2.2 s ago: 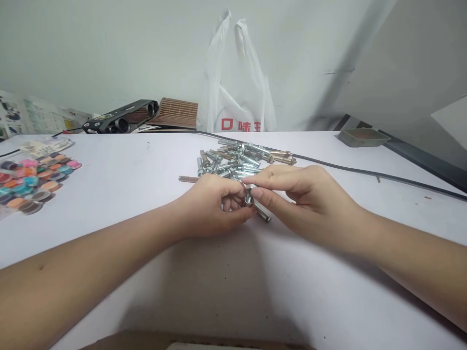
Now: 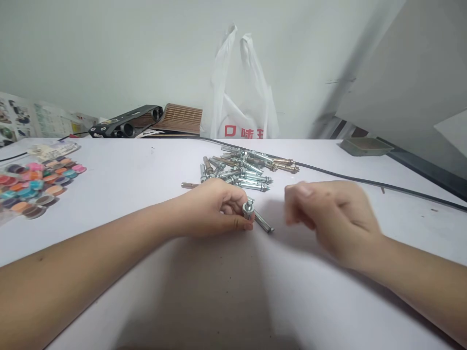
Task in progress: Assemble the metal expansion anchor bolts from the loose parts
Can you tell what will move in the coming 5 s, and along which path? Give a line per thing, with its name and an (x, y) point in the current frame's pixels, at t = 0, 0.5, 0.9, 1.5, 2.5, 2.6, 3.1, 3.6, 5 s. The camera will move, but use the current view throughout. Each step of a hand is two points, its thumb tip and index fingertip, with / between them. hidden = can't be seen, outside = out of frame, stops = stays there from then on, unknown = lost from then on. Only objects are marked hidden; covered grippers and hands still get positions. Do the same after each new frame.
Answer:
silver expansion anchor bolt: (247, 209) (248, 211) (252, 191) hidden hidden hidden hidden hidden hidden
small metal hex nut: (249, 206) (250, 208) (257, 189) hidden hidden hidden hidden hidden hidden
silver expansion anchor bolt: (263, 223) (263, 223) (263, 223) (263, 223) (258, 197) (257, 199) (257, 207) stops
small metal hex nut: hidden hidden hidden hidden (266, 182) (261, 191) (261, 201) (262, 202) (258, 206)
left hand: (254, 227)/(249, 222) (253, 226)/(249, 224) (250, 199)/(243, 199) (223, 166)/(214, 174) (258, 207)/(238, 216) (259, 209)/(243, 218) (255, 218)/(237, 228) stops
right hand: (294, 190)/(290, 222) (265, 221)/(249, 206) (269, 198)/(268, 195) unknown

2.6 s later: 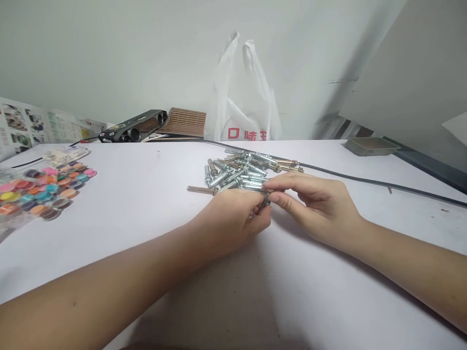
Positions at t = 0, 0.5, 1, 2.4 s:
small metal hex nut: (268, 193) (268, 203) (268, 204) (265, 208)
left hand: (266, 210)/(250, 220) (262, 220)/(244, 229) stops
right hand: (275, 202)/(267, 189) (270, 215)/(264, 197) (269, 220)/(265, 192) (331, 187)/(323, 225)

